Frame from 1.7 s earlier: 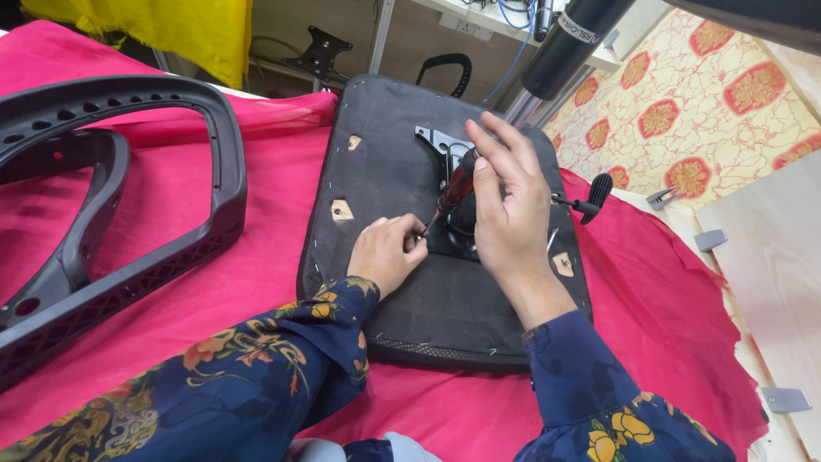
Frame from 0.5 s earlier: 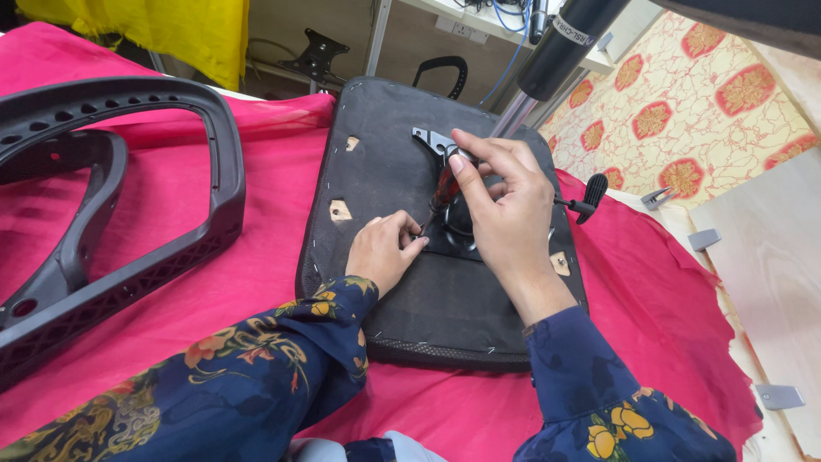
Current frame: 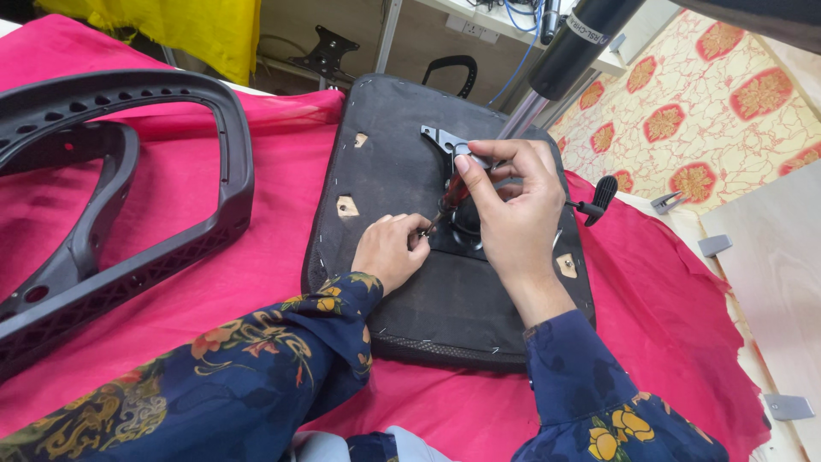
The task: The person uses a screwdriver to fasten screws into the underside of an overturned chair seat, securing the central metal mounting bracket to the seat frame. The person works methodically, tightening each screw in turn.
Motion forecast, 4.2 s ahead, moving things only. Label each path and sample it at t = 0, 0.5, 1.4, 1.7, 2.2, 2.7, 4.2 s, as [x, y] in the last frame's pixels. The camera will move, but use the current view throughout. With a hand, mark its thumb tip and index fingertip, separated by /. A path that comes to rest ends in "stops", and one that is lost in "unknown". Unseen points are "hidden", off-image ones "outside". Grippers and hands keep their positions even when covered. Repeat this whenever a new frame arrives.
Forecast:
right hand: [462, 161]/[474, 151] [473, 152]/[480, 152] [507, 144]/[487, 135] [482, 162]/[503, 163] [486, 154]/[484, 136] [504, 144]/[485, 143] [511, 151]/[496, 139]

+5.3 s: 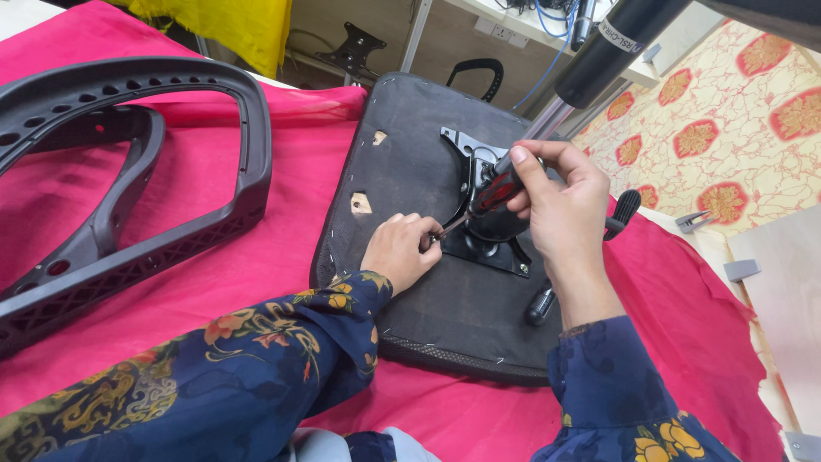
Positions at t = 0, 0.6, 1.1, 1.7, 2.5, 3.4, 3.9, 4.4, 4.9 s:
right hand: [519, 151]/[520, 149] [506, 161]/[525, 153] [501, 162]/[517, 161] [531, 160]/[519, 136] [533, 168]/[519, 149] [519, 177]/[526, 164] [519, 168]/[515, 165] [493, 176]/[527, 183] [522, 169]/[520, 148]

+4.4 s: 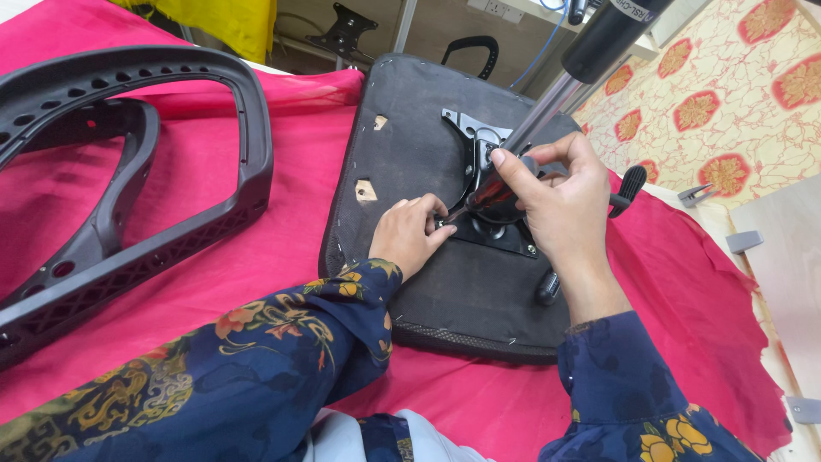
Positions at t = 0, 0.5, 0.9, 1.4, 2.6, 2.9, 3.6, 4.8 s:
red and black screwdriver: [480, 196] [484, 188] [485, 194] [481, 188] [488, 200] [490, 192] [498, 200] [485, 191]
right hand: [503, 157]/[537, 163] [534, 149]/[530, 127] [503, 160]/[527, 162] [517, 159]/[515, 138] [518, 144]/[531, 147] [533, 148]/[523, 125] [518, 151]/[521, 151] [509, 157]/[523, 152]

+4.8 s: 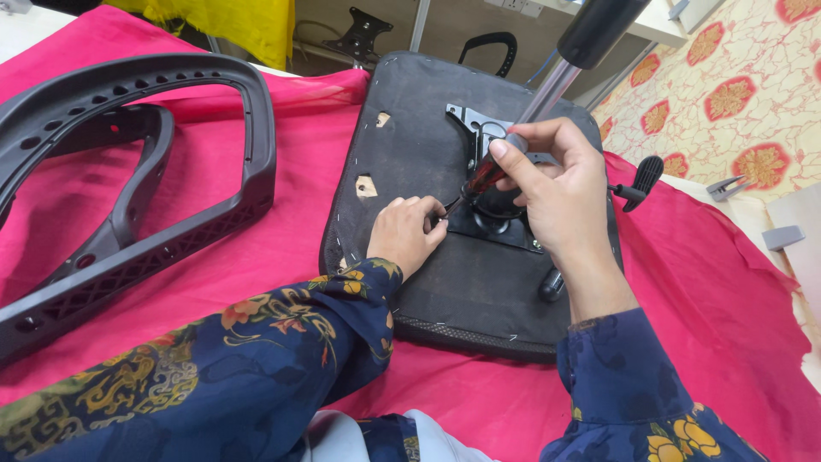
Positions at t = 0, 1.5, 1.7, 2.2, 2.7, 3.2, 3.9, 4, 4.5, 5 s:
red and black screwdriver: [477, 182] [476, 211] [476, 220] [478, 228] [487, 229] stops
right hand: [500, 146]/[516, 142] [499, 254]/[499, 215] [468, 273]/[462, 230] [462, 276]/[464, 252] [466, 263]/[472, 254] [472, 256]/[471, 254] stops

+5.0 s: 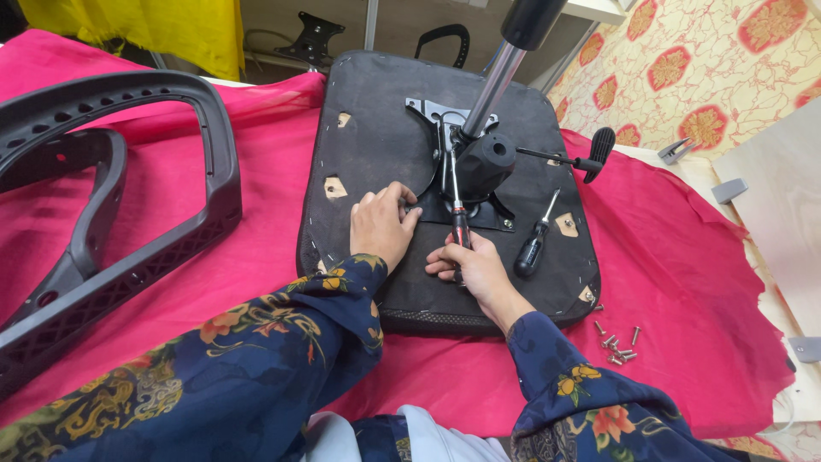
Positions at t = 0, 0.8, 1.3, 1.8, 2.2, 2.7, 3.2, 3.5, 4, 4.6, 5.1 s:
red and black screwdriver: [459, 218] [459, 218] [459, 219] [458, 218] [464, 226] [501, 272] [643, 299] [631, 289] [610, 279] [569, 212] [410, 209]
silver screw: [408, 209] [409, 209] [409, 210] [409, 210] [439, 206] stops
silver screw: [598, 308] [598, 308] [598, 308] [598, 308] [598, 308] [598, 308] [598, 308] [598, 308] [569, 280] [515, 227] [370, 237]
left hand: [418, 211]/[409, 202] [420, 208]/[405, 208] [417, 209]/[407, 208] [418, 210]/[404, 211] [412, 211]/[406, 208] [414, 215]/[406, 212] [413, 218]/[404, 216] [411, 216]/[400, 215] [403, 222]/[393, 223] [456, 281]/[446, 273] [366, 255]/[369, 223]
right hand: [444, 245]/[445, 242] [446, 245]/[444, 242] [448, 243]/[445, 243] [449, 242]/[446, 244] [445, 239]/[445, 251] [481, 297]/[491, 301] [612, 296]/[619, 312] [597, 299]/[613, 310] [588, 298]/[597, 305] [517, 223]/[532, 237] [376, 232]/[398, 241]

